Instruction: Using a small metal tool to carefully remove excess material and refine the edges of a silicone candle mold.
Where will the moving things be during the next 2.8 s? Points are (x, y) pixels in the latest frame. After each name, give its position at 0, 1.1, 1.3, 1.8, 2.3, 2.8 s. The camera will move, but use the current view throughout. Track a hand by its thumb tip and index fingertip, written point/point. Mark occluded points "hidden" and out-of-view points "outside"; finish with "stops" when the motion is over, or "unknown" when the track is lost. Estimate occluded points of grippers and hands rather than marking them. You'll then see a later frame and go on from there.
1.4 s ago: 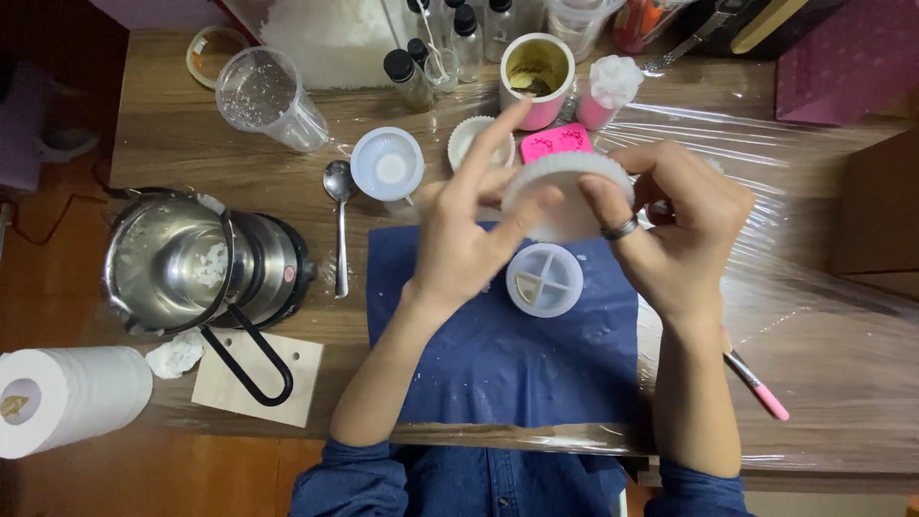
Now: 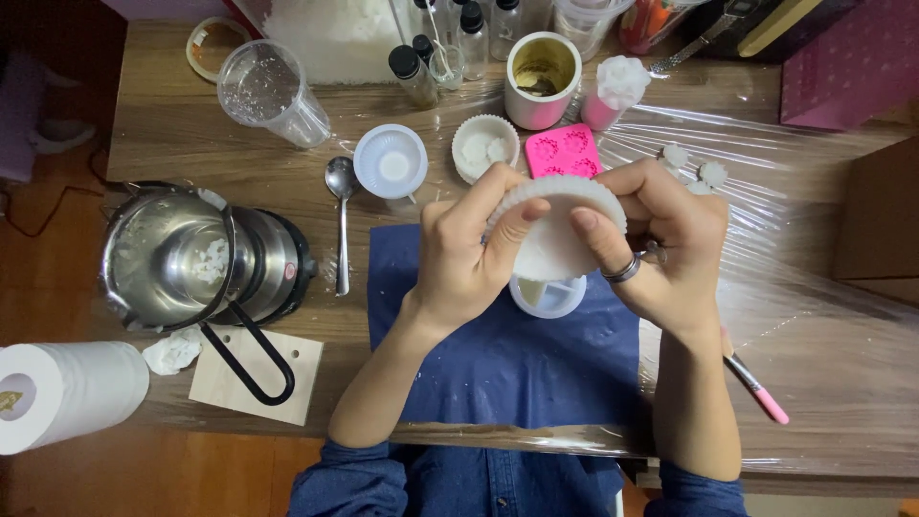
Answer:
white round ribbed candle lid: (557, 227) (560, 219) (552, 205) (538, 195) (496, 137) (490, 139)
small metal tool: (649, 250) hidden hidden (595, 167) (731, 165) (744, 172)
left hand: (539, 206)/(525, 210) (552, 214)/(550, 179) (551, 214)/(549, 185) (514, 160)/(519, 169) (486, 129)/(496, 117) (492, 131)/(496, 124)
right hand: (579, 211)/(591, 209) (582, 202)/(591, 208) (577, 203)/(581, 212) (551, 185)/(563, 164) (632, 149)/(678, 118) (639, 149)/(681, 128)

